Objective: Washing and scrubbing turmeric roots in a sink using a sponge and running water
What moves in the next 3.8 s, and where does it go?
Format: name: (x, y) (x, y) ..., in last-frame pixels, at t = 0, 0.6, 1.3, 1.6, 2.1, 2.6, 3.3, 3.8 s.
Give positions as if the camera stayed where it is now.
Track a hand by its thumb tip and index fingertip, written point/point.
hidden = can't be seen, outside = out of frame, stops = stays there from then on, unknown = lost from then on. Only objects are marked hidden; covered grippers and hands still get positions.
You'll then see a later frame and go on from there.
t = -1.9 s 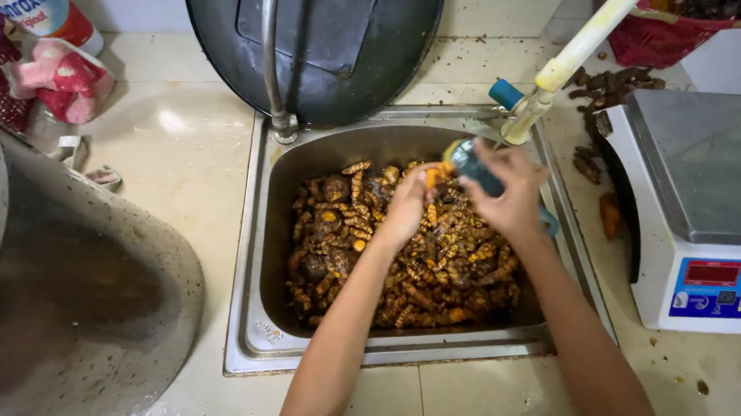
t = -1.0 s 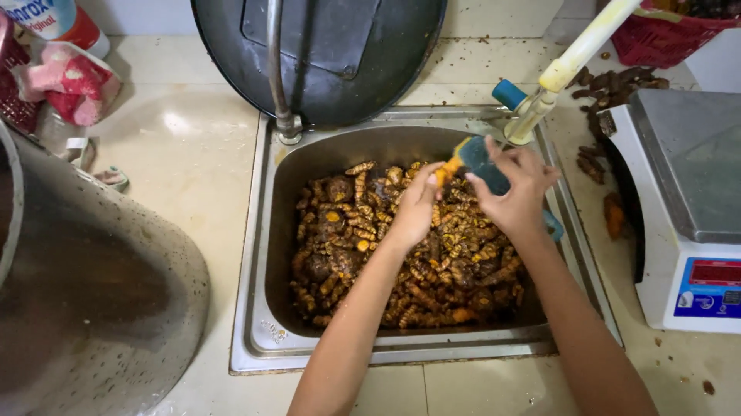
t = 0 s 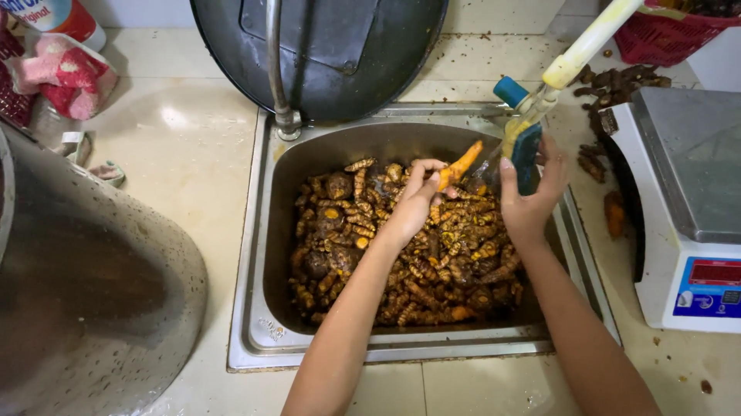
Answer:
blue-handled yellow sponge brush: (523, 156) (497, 166) (502, 169) (464, 187) (473, 174) (491, 168) (523, 170) (516, 184)
long orange turmeric root: (460, 165) (463, 173) (464, 166) (449, 169) (436, 173) (449, 169) (530, 126) (546, 93)
left hand: (435, 176)/(444, 167) (438, 174)/(457, 176) (453, 185)/(450, 168) (445, 186)/(441, 165) (438, 183)/(434, 162) (442, 184)/(439, 163) (505, 137)/(506, 128) (515, 107)/(525, 99)
right hand: (506, 158)/(545, 132) (503, 162)/(509, 141) (498, 165)/(512, 142) (451, 200)/(460, 161) (458, 180)/(478, 143) (473, 174)/(495, 140) (508, 159)/(538, 146) (511, 158)/(541, 142)

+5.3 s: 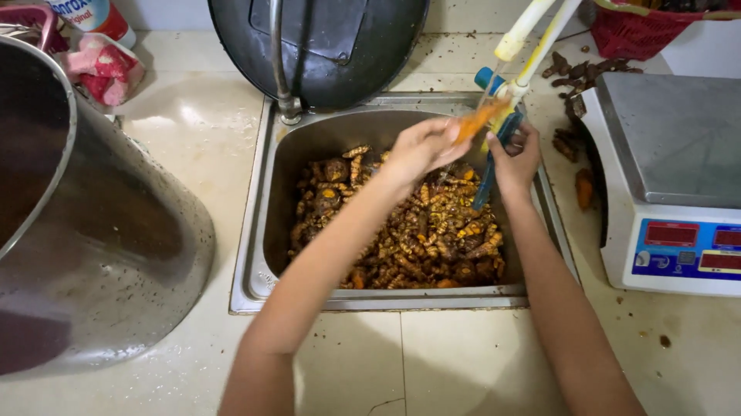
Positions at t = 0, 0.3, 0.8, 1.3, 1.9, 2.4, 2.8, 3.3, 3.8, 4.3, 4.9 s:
blue-handled yellow sponge brush: (498, 144) (486, 141) (451, 151) (451, 153) (455, 152) (460, 146) (452, 166) (463, 152) (459, 158) (469, 155) (462, 147)
short ridged turmeric root: hidden (425, 194) (425, 194) (425, 194) (429, 179) (431, 169) (416, 167) (435, 167) (444, 158) (454, 163) (440, 154)
left hand: (455, 134)/(459, 127) (340, 180)/(347, 148) unknown
right hand: (488, 133)/(517, 122) (471, 141)/(496, 124) (452, 152)/(452, 132) (454, 155)/(451, 142) (453, 156)/(456, 135) (453, 153)/(463, 125) (437, 183)/(437, 146) (449, 170)/(459, 136) (447, 146)/(467, 138) (460, 145)/(483, 138) (456, 134)/(475, 126)

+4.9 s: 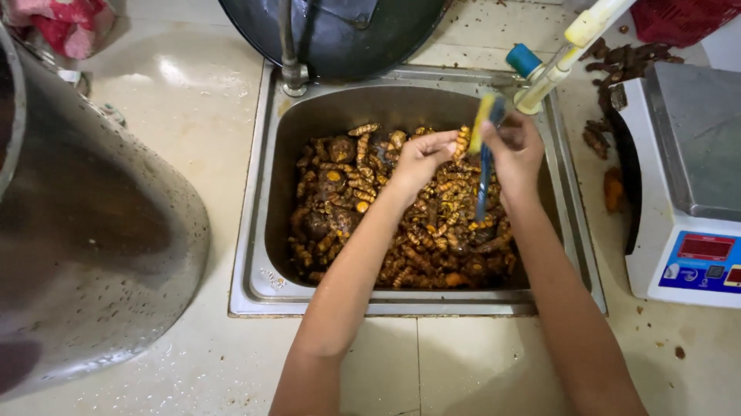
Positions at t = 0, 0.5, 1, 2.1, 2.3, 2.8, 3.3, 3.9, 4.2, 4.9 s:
blue-handled yellow sponge brush: (486, 136) (484, 141) (501, 128) (472, 161) (487, 149) (468, 159) (484, 146) (470, 160) (486, 145) (491, 157)
short ridged turmeric root: (461, 143) (465, 139) (488, 161) (457, 135) (459, 142) (446, 143) (452, 150) (453, 131) (459, 139) (471, 140)
left hand: (457, 147)/(459, 132) (464, 146)/(460, 130) (485, 173)/(490, 149) (448, 145)/(456, 126) (452, 145)/(459, 128) (444, 150)/(443, 135) (452, 149)/(448, 134) (448, 143)/(447, 125) (455, 144)/(454, 127) (470, 145)/(467, 131)
right hand: (482, 121)/(502, 113) (478, 132)/(499, 112) (490, 133)/(514, 110) (460, 171)/(464, 148) (475, 152)/(481, 129) (455, 173)/(458, 146) (468, 154)/(475, 128) (453, 170)/(461, 144) (469, 155)/(480, 125) (484, 143)/(502, 130)

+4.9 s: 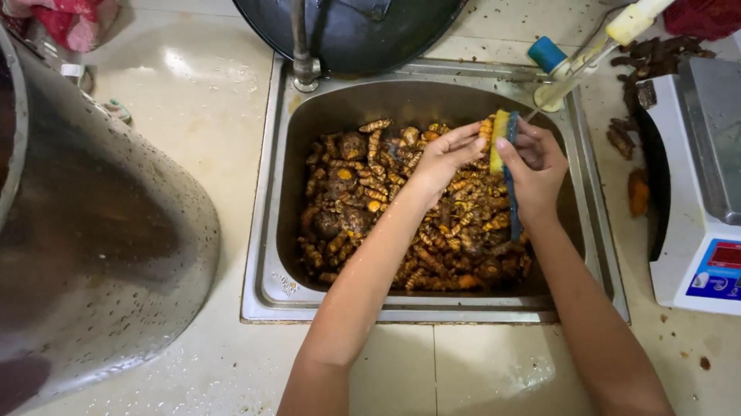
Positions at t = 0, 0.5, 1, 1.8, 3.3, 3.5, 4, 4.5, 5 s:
blue-handled yellow sponge brush: (506, 153) (493, 155) (500, 148) (503, 137) (500, 142) (508, 138) (511, 129) (520, 127) (505, 143)
short ridged turmeric root: (485, 134) (476, 136) (480, 139) (486, 132) (483, 134) (487, 138) (481, 140) (481, 134) (464, 134)
right hand: (499, 138)/(518, 124) (480, 150)/(503, 134) (483, 145)/(507, 131) (489, 139)/(513, 117) (484, 138)/(503, 120) (495, 131)/(513, 114) (489, 139)/(508, 115) (503, 134)/(528, 103) (489, 150)/(500, 131)

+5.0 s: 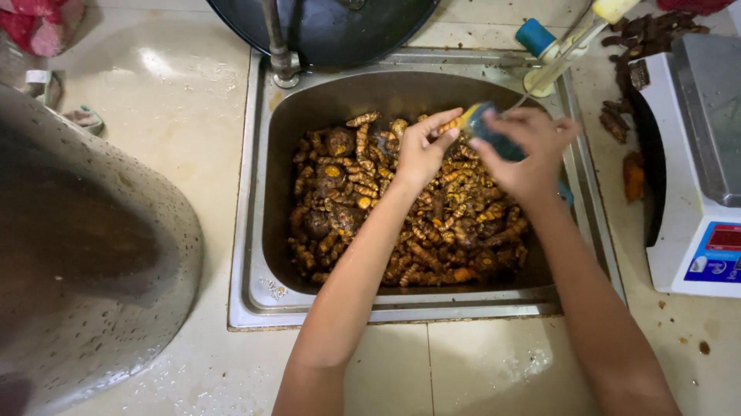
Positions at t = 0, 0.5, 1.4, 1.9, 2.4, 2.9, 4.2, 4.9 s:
blue-handled yellow sponge brush: (493, 132) (501, 119) (507, 127) (522, 126) (531, 122) (522, 172) (431, 188) (454, 183)
short ridged turmeric root: (452, 125) (464, 126) (488, 142) (500, 128) (520, 105) (554, 91) hidden hidden
left hand: (458, 131)/(458, 108) (457, 124)/(464, 116) (489, 154)/(483, 135) (496, 140)/(494, 121) (513, 117)/(510, 96) (553, 93)/(552, 87) (264, 269)/(298, 271) (295, 233)/(305, 233)
right hand: (477, 140)/(487, 120) (484, 125)/(506, 104) (493, 125)/(514, 116) (512, 113)/(533, 106) (525, 113)/(545, 86) (514, 116)/(531, 102) (426, 201)/(440, 174) (440, 198)/(470, 170)

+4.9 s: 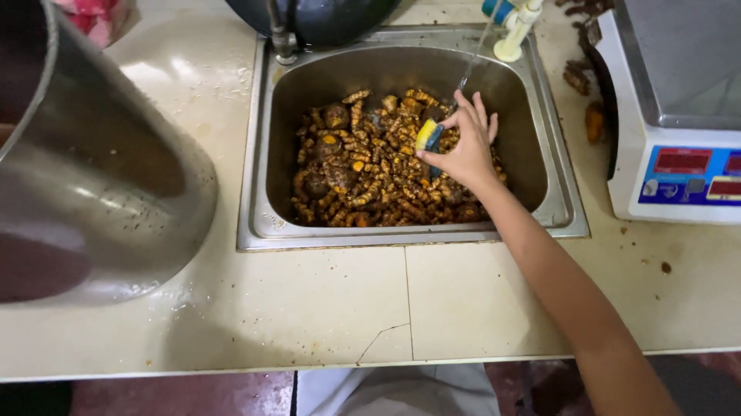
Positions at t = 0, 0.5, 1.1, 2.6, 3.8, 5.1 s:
blue-handled yellow sponge brush: (431, 141) (425, 138) (488, 107) (482, 120) (451, 110) (471, 97)
dark turmeric root with orange tip: hidden hidden hidden (444, 82) (433, 73) (455, 92)
left hand: (292, 184)/(301, 186) (338, 206)/(340, 206) (362, 193)/(361, 180) (444, 96)/(439, 78) (433, 86)/(425, 62) (458, 104)/(452, 80)
right hand: (419, 155)/(444, 128) (419, 148)/(442, 126) (487, 91)/(515, 103) (489, 91)/(493, 84) (441, 109)/(451, 93) (459, 92)/(475, 70)

